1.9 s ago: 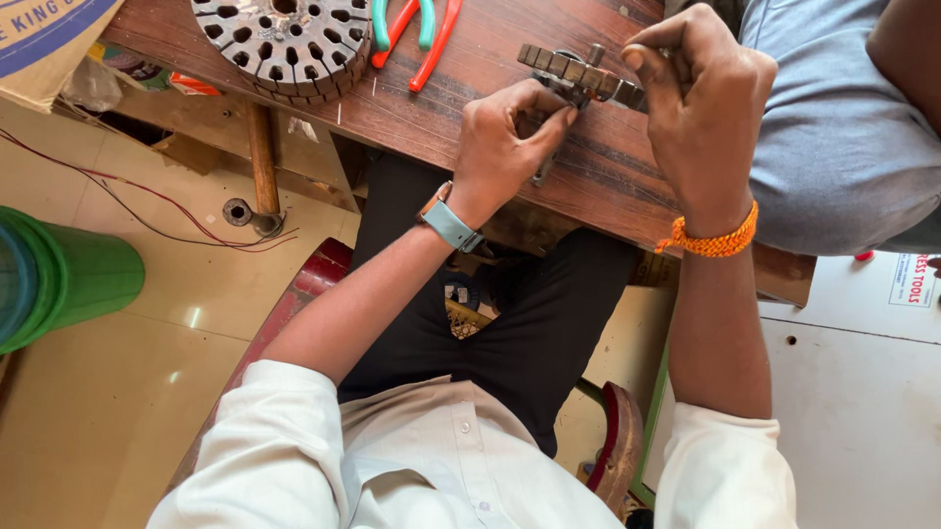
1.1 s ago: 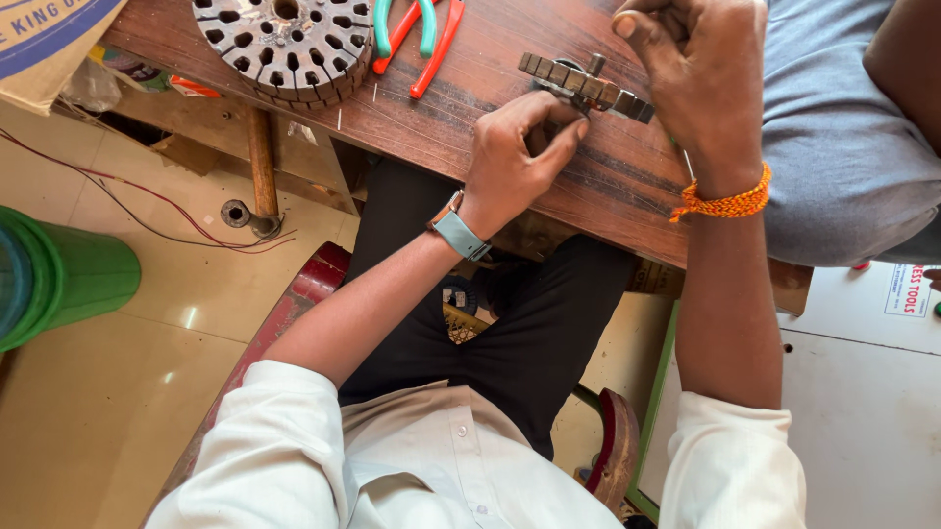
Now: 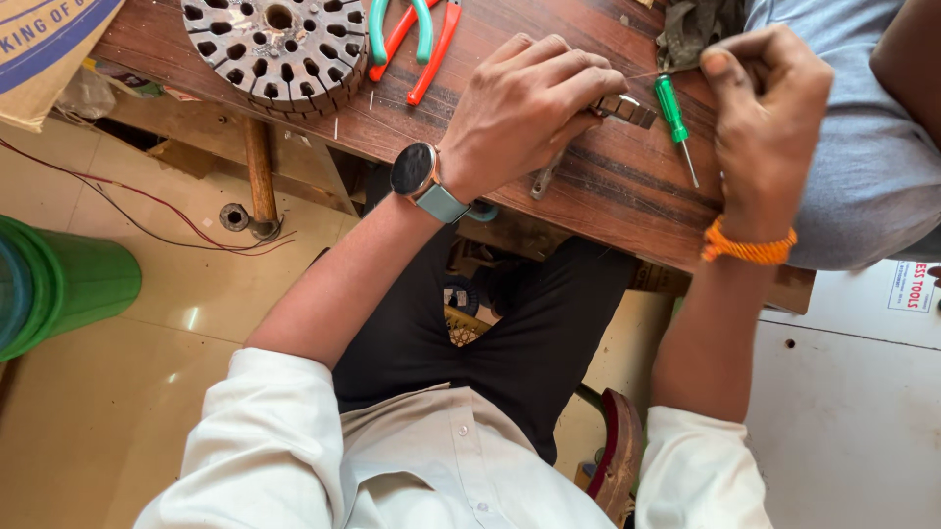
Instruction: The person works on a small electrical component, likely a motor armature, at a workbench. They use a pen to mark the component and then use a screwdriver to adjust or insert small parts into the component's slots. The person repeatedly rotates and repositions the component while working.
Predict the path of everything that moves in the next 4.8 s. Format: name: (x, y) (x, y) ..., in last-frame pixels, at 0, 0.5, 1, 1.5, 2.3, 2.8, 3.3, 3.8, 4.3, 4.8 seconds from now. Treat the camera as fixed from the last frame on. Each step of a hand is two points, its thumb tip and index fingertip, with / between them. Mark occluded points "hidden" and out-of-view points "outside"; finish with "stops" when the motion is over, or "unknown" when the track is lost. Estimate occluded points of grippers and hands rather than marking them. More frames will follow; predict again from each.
thin copper wire: (659, 72) (593, 150) (593, 170) (616, 74) (665, 80) (578, 153) (593, 161) (616, 77) (632, 69) (646, 110)
left hand: (592, 121)/(616, 77) (592, 120)/(616, 74) (572, 159)/(570, 147) (581, 132)/(571, 131) (591, 116)/(623, 70) (592, 123)/(619, 69) (577, 152)/(567, 138) (579, 130)/(570, 129) (589, 129)/(602, 104) (594, 122)/(619, 77)
right hand: (708, 47)/(710, 57) (615, 177)/(610, 172) (617, 182)/(623, 184) (634, 56)/(645, 73) (701, 72)/(706, 76) (586, 167)/(593, 164) (619, 168)/(620, 166) (638, 61)/(645, 71) (656, 46)/(656, 44) (674, 131)/(674, 135)

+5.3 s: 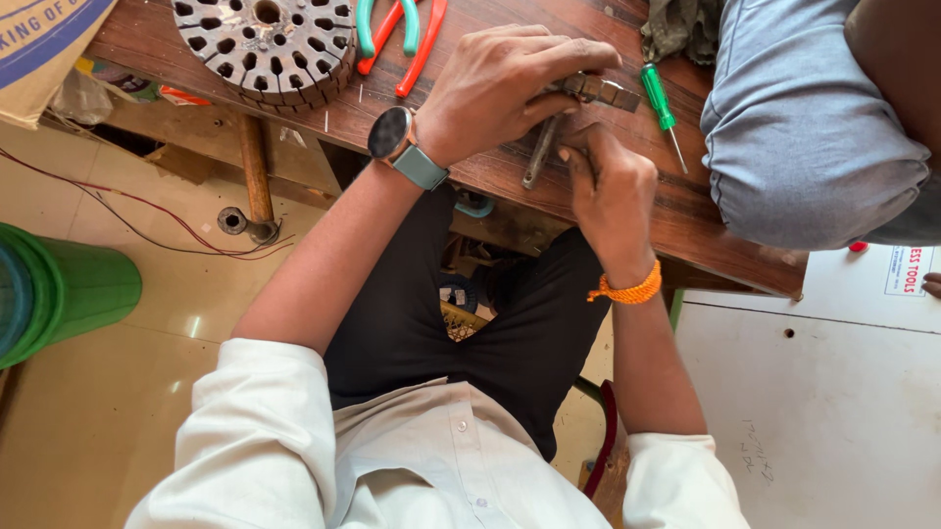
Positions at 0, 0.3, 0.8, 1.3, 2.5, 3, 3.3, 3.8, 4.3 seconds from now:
small slotted motor armature with shaft: (582, 87) (575, 83) (567, 79) (571, 83) (591, 91) (587, 93) (575, 79) (559, 78) (570, 82)
thin copper wire: (569, 128) (566, 177) (602, 82) (603, 63) (622, 92) (560, 144) (558, 187) (584, 81) (592, 60)
left hand: (574, 105)/(610, 49) (554, 159)/(577, 141) (563, 118)/(553, 116) (566, 116)/(555, 108) (588, 107)/(607, 65) (576, 105)/(611, 63) (542, 162)/(564, 145) (559, 119)/(552, 114) (563, 106)/(553, 98)
right hand: (569, 145)/(575, 146) (576, 192)/(576, 187) (618, 67)/(620, 75) (614, 48)/(614, 47) (636, 112)/(641, 107) (561, 167)/(558, 157) (568, 200)/(567, 192) (590, 64)/(596, 64) (605, 36)/(605, 34)

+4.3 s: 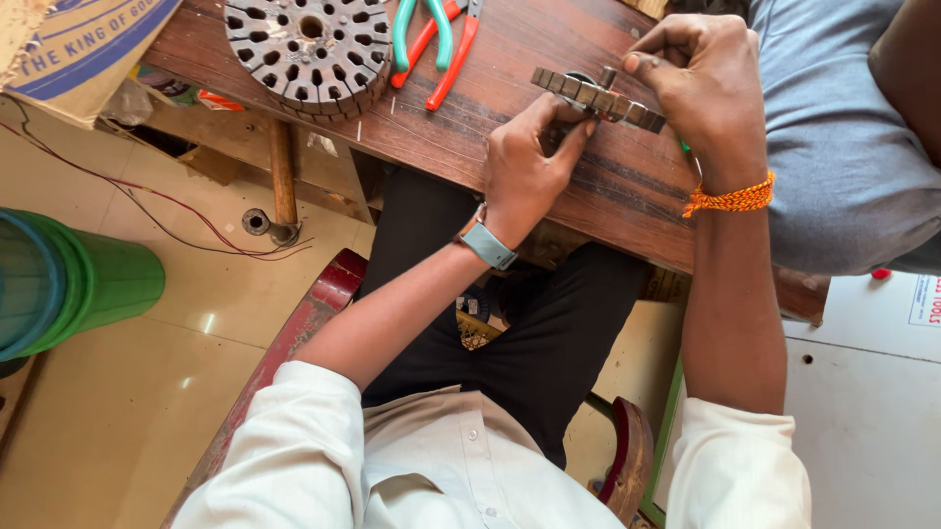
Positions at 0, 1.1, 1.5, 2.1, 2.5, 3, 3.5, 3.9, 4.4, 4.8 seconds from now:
small slotted motor armature with shaft: (597, 100) (606, 107) (609, 104) (598, 97) (598, 97) (609, 100) (618, 108) (614, 104) (598, 96) (596, 93)
thin copper wire: (619, 79) (642, 109) (599, 137) (614, 144) (623, 85) (623, 77) (649, 106) (603, 142) (588, 184) (630, 101)
left hand: (590, 122)/(580, 115) (615, 129)/(626, 83) (612, 124)/(628, 78) (593, 149)/(581, 142) (586, 127)/(577, 130) (592, 132)/(608, 116) (604, 121)/(624, 80) (604, 120)/(627, 78) (567, 170)/(574, 159) (594, 127)/(591, 122)
right hand: (633, 57)/(633, 55) (656, 115)/(662, 115) (602, 153)/(601, 144) (635, 145)/(644, 146) (639, 66)/(641, 69) (637, 58)/(642, 53) (676, 98)/(677, 94) (608, 157)/(610, 152) (601, 200)/(603, 191) (651, 82)/(651, 90)

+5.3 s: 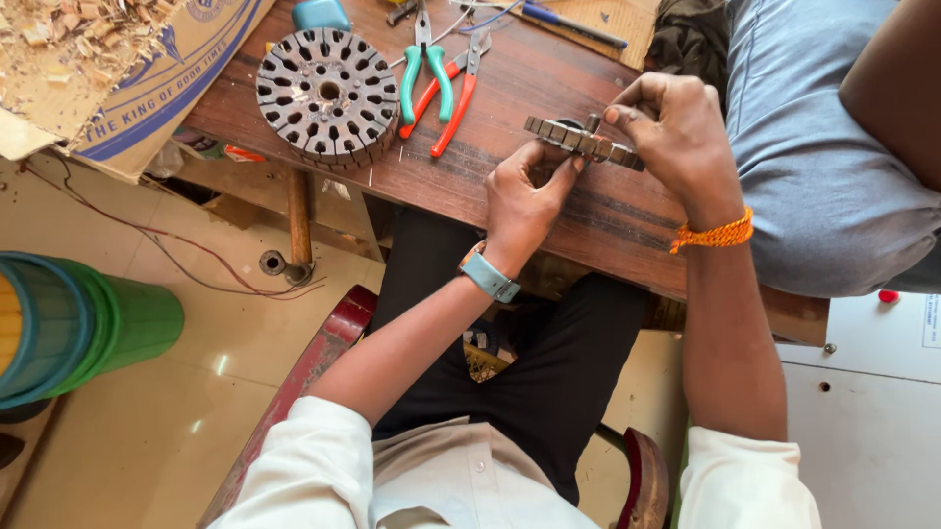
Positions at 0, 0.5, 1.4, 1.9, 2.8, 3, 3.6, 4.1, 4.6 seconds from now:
small slotted motor armature with shaft: (585, 143) (611, 151) (593, 148) (594, 147) (584, 140) (578, 139) (586, 141) (603, 150) (599, 150)
thin copper wire: (600, 128) (618, 121) (595, 183) (598, 186) (593, 186) (597, 165) (606, 113) (640, 142) (624, 150)
left hand: (578, 155)/(573, 156) (604, 170)/(614, 125) (590, 163)/(600, 125) (590, 163)/(599, 126) (573, 196)/(558, 189) (567, 175)/(556, 172) (577, 159)/(565, 153) (590, 164)/(613, 125) (593, 164)/(614, 127)
right hand: (612, 109)/(617, 108) (634, 96)/(637, 95) (610, 190)/(614, 191) (616, 195)/(618, 194) (611, 179)/(624, 184) (617, 139)/(632, 142) (612, 92)/(634, 91) (666, 143)/(668, 142) (638, 167)/(639, 168)

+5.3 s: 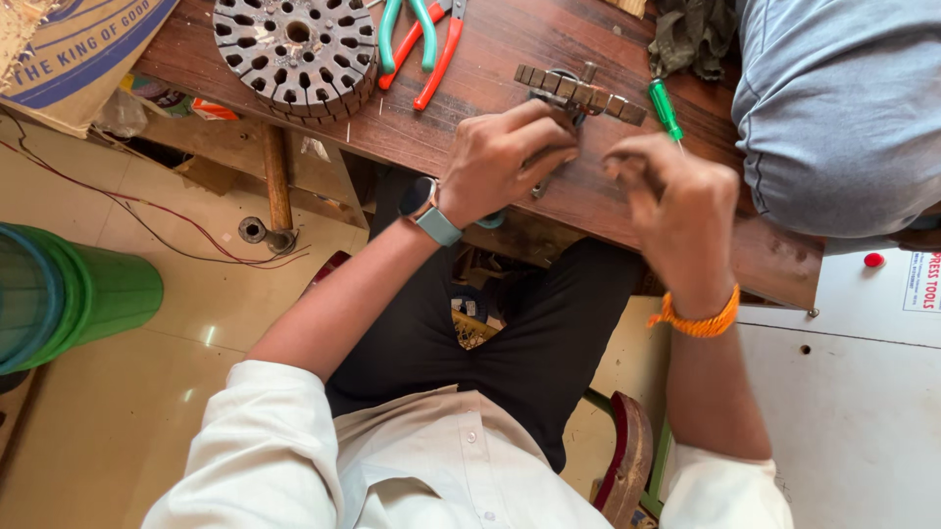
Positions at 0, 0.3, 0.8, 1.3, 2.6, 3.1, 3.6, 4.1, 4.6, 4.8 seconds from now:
thin copper wire: (591, 159) (612, 91) (606, 66) (627, 102) (614, 105) (609, 70) (621, 55) (623, 103) (611, 102) (599, 128)
left hand: (573, 154)/(568, 143) (574, 129)/(567, 125) (575, 122)/(562, 111) (583, 126)/(608, 74) (573, 138)/(567, 131) (570, 119)/(565, 120) (594, 125)/(620, 75) (590, 121)/(607, 75) (586, 119)/(610, 79) (568, 129)/(611, 103)
right hand: (618, 156)/(619, 157) (629, 69)/(637, 72) (630, 32)/(629, 31) (646, 102)/(647, 100) (619, 112)/(628, 110) (626, 51)/(633, 50) (650, 27)/(648, 20) (637, 111)/(640, 105) (613, 136)/(616, 124) (580, 167)/(580, 160)

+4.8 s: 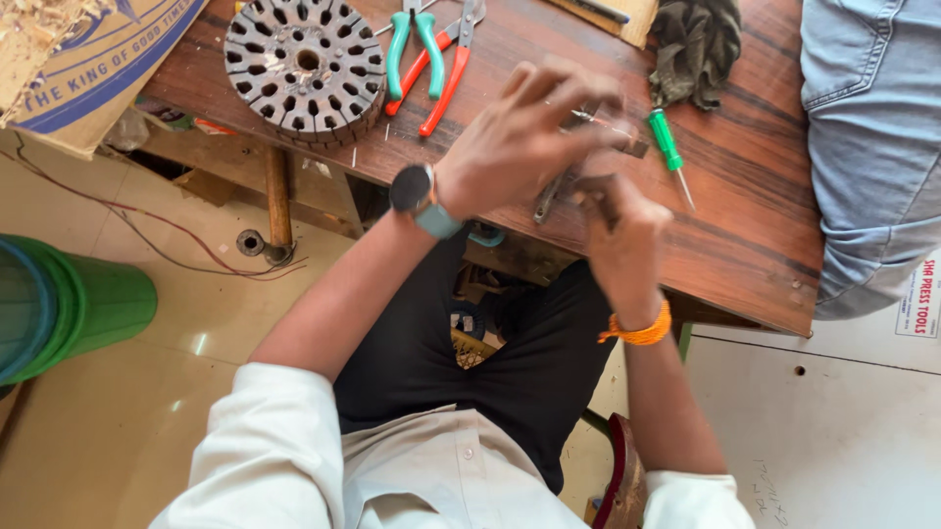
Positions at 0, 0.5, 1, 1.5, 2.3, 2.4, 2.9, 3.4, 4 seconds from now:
small slotted motor armature with shaft: (594, 129) (594, 129) (587, 130) (585, 126) (602, 131) (600, 133) (594, 127) (593, 128) (568, 128)
thin copper wire: (605, 158) (575, 217) (618, 125) (607, 91) (682, 127) (664, 144) (569, 185) (584, 177) (575, 187)
left hand: (575, 158)/(619, 136) (556, 200)/(565, 186) (575, 159)/(577, 145) (580, 145)/(570, 140) (595, 149)/(610, 107) (592, 151)/(605, 106) (584, 146)/(607, 101) (582, 145)/(616, 101) (628, 441)/(717, 417)
right hand: (585, 194)/(585, 188) (588, 237)/(589, 226) (639, 103)/(648, 119) (618, 62)/(644, 80) (724, 114)/(727, 127) (701, 149)/(709, 158) (579, 216)/(571, 211) (607, 185)/(602, 193) (602, 185)/(598, 193)

